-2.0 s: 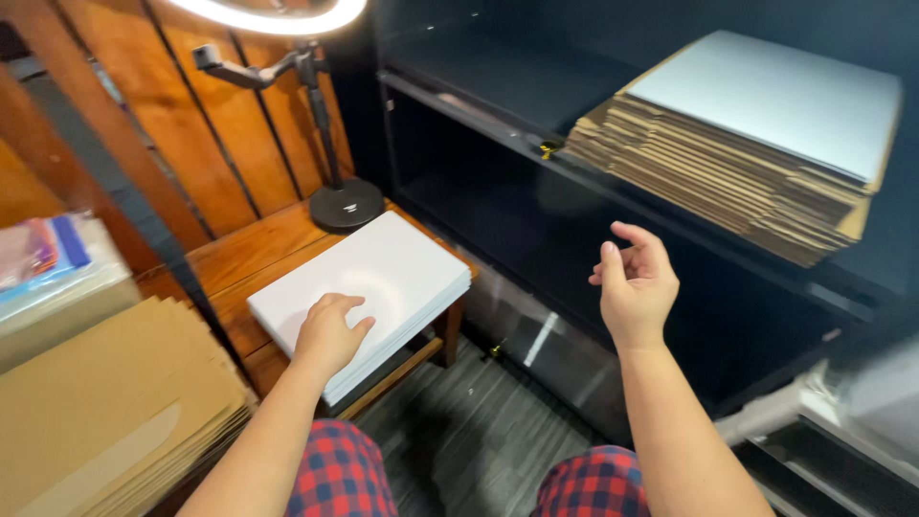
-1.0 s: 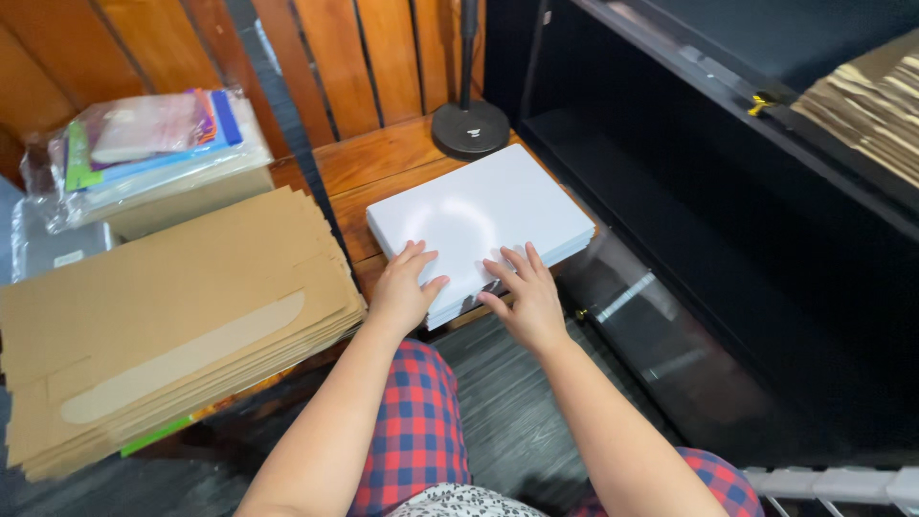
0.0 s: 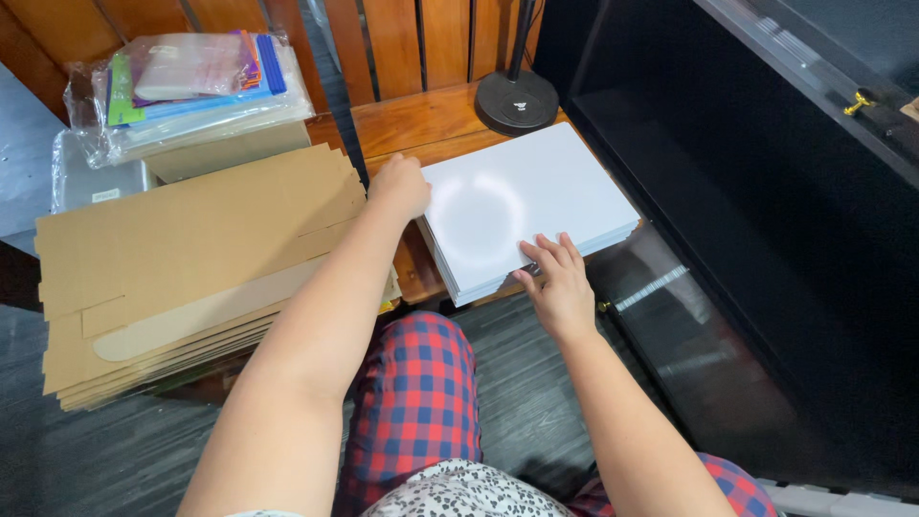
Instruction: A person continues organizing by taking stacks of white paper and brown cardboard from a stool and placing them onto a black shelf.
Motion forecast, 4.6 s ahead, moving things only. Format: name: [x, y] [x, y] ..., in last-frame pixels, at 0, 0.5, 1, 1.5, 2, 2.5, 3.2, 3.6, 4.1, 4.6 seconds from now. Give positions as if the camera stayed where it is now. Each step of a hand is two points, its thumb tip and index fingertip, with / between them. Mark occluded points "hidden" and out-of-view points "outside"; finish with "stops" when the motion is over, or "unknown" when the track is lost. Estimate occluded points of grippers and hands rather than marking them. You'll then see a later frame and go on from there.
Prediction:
white glossy paper sheet: [520, 204] [520, 204] [521, 199] [518, 195] [523, 196] [518, 195] [526, 197] [530, 203] [549, 217] [562, 203]
left hand: [428, 187]/[416, 174] [401, 186]/[411, 179] [408, 159]/[406, 164] [464, 217]/[452, 219] [464, 238]/[465, 243] [462, 241]/[460, 250] [485, 260]/[482, 263] [487, 260]/[471, 240] [467, 256]/[445, 224] [489, 253]/[478, 227]
right hand: [514, 274]/[523, 247] [515, 273]/[525, 248] [515, 272]/[524, 248] [512, 277]/[524, 247] [499, 279]/[499, 296] [574, 225]/[533, 233] [508, 252]/[528, 243] [509, 273]/[528, 262] [577, 296]/[582, 277] [613, 270]/[620, 261]

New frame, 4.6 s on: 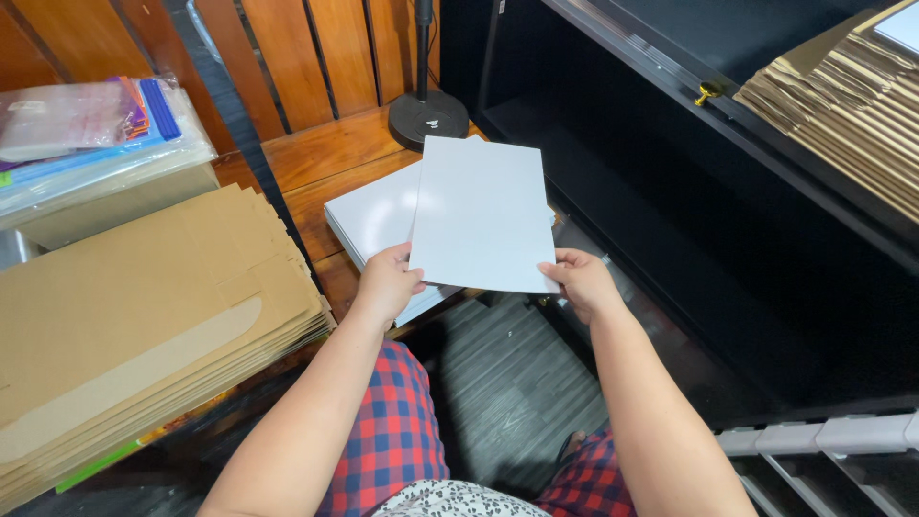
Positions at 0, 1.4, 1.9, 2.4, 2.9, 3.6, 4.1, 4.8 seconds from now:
white glossy paper sheet: [482, 211] [513, 109] [691, 4] outside outside outside outside outside
left hand: [420, 268]/[407, 245] [442, 179]/[430, 129] [581, 72]/[577, 18] [861, 7]/outside outside outside/[906, 3] [904, 30]/[889, 20] [886, 36]/[877, 29]
right hand: [539, 266]/[545, 256] [610, 196]/[616, 173] [819, 139]/[834, 103] outside outside outside outside outside

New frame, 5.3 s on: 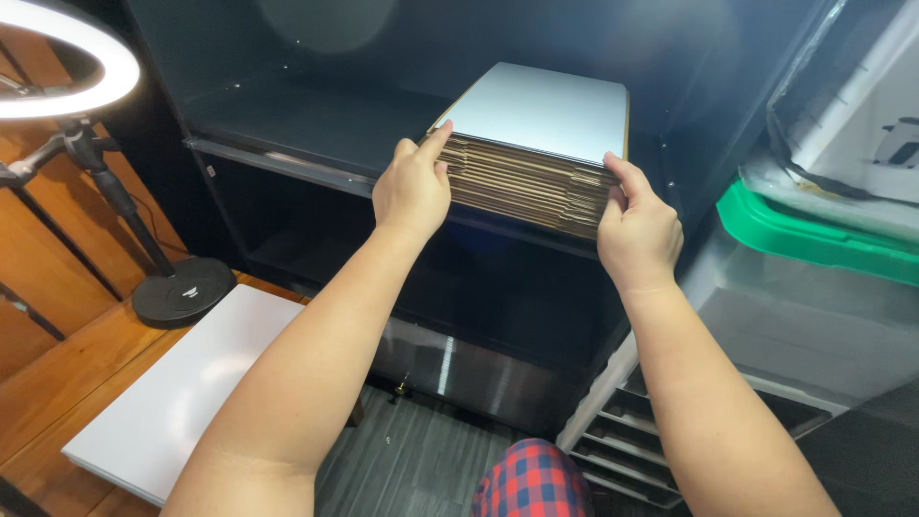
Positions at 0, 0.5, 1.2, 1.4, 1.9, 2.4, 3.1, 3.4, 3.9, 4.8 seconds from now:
white glossy paper sheet: [184, 391] [184, 391] [184, 391] [184, 391] [184, 391] [184, 391] [184, 391] [184, 391] [184, 391] [158, 408]
left hand: [440, 165]/[446, 128] [343, 312]/[320, 280] [222, 448]/[205, 435] [226, 447]/[207, 435] [220, 450]/[209, 439] [107, 429]/[98, 414] [50, 470]/[71, 448] [53, 460]/[68, 442] [63, 452]/[72, 440] [41, 433]/[44, 436]
right hand: [624, 194]/[608, 157] [497, 274]/[507, 236] [312, 405]/[305, 400] [274, 431]/[268, 413] [268, 434]/[261, 412] [267, 443]/[257, 413] [275, 445]/[258, 412] stops

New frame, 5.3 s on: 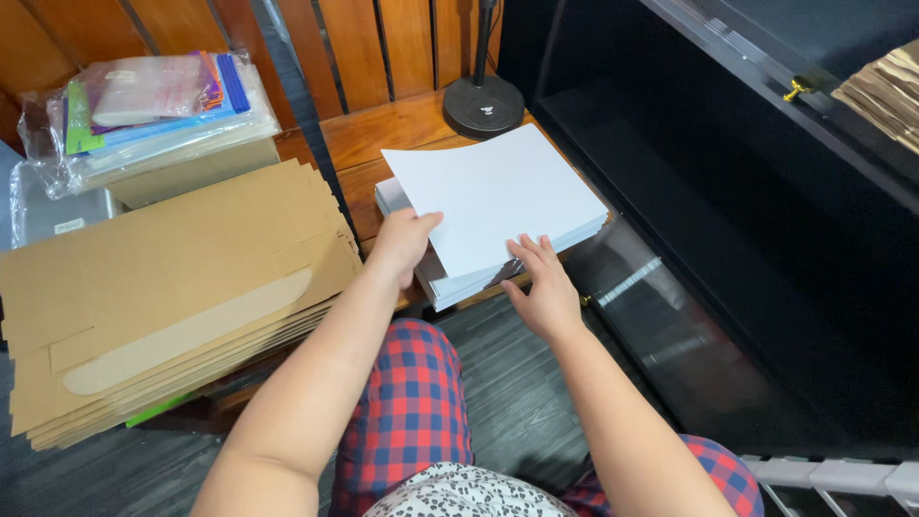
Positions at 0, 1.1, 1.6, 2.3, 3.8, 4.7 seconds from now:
white glossy paper sheet: [492, 197] [492, 205] [494, 204] [513, 215] [541, 167] outside
left hand: [444, 212]/[439, 217] [428, 261]/[431, 257] [455, 256]/[452, 261] [433, 242]/[399, 219] [461, 230]/[457, 194] [747, 20]/outside
right hand: [503, 286]/[510, 246] [576, 223]/[562, 234] [526, 249]/[522, 255] [530, 301]/[537, 286] [618, 252]/[624, 233] outside

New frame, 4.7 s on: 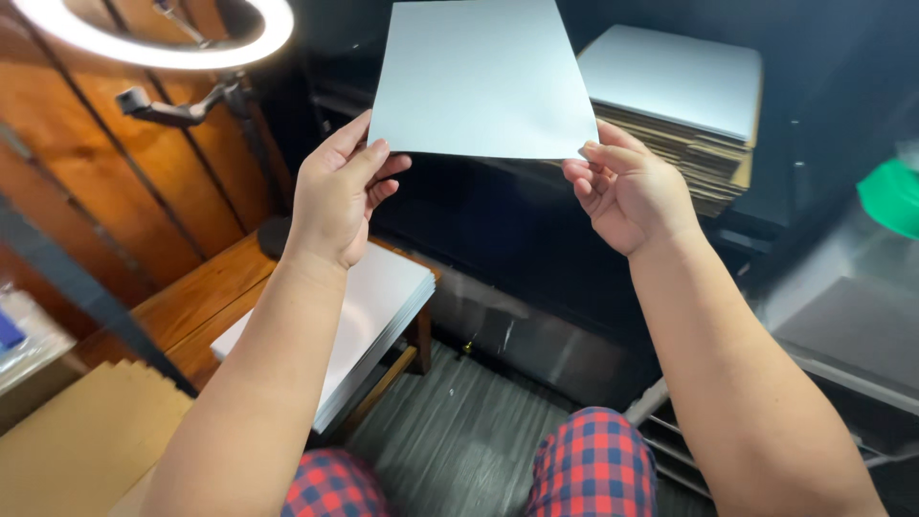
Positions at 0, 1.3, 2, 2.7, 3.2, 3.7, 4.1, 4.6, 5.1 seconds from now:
white glossy paper sheet: [481, 78] [664, 58] [657, 74] [661, 78] [639, 83] [639, 83] [639, 83] hidden hidden
left hand: [382, 144]/[377, 114] [568, 69]/[564, 58] [561, 85]/[557, 77] [560, 86]/[555, 81] [531, 184]/[514, 161] [322, 359]/[314, 345] [336, 378]/[316, 360] stops
right hand: [584, 143]/[584, 118] [749, 111]/[758, 99] [744, 110]/[751, 108] [748, 136]/[752, 118] [667, 217]/[686, 187] [477, 304]/[470, 295] [394, 358]/[388, 342] [371, 373]/[359, 345] [389, 327]/[387, 314]

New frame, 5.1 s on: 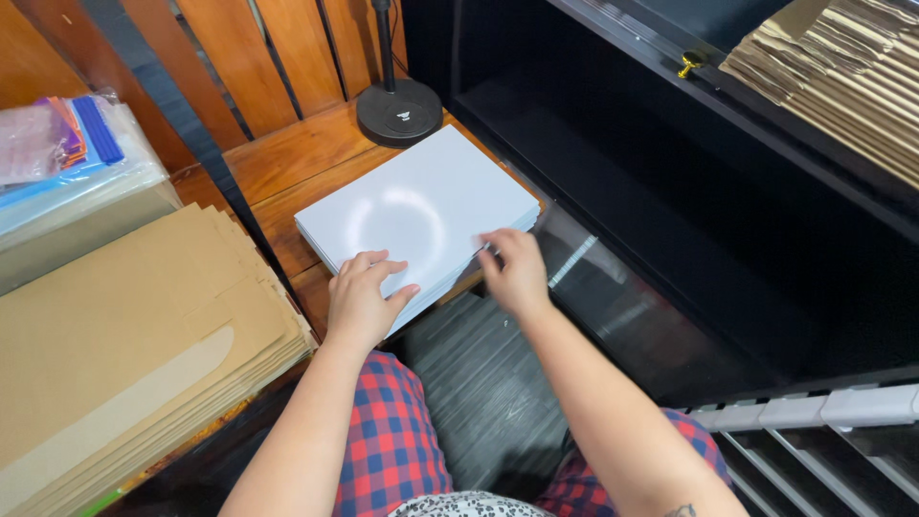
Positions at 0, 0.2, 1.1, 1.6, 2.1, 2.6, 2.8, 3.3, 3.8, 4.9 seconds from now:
white glossy paper sheet: [418, 214] [418, 214] [421, 206] [415, 210] [410, 213] [402, 219] [403, 218] [420, 225] [439, 213] [459, 204]
left hand: [413, 288]/[404, 268] [414, 290]/[404, 269] [414, 289]/[402, 269] [393, 277]/[404, 268] [372, 274]/[385, 264] [369, 289]/[346, 281] [356, 268]/[321, 256] [335, 251]/[300, 237] [365, 269]/[352, 264] [385, 252]/[371, 222]
right hand: [479, 252]/[480, 238] [537, 222]/[540, 204] [522, 211]/[519, 197] [440, 276]/[438, 268] [375, 308]/[377, 310] [385, 302]/[387, 306] [391, 305]/[392, 307] [445, 317]/[444, 313] [494, 287]/[493, 290] [523, 257]/[528, 241]

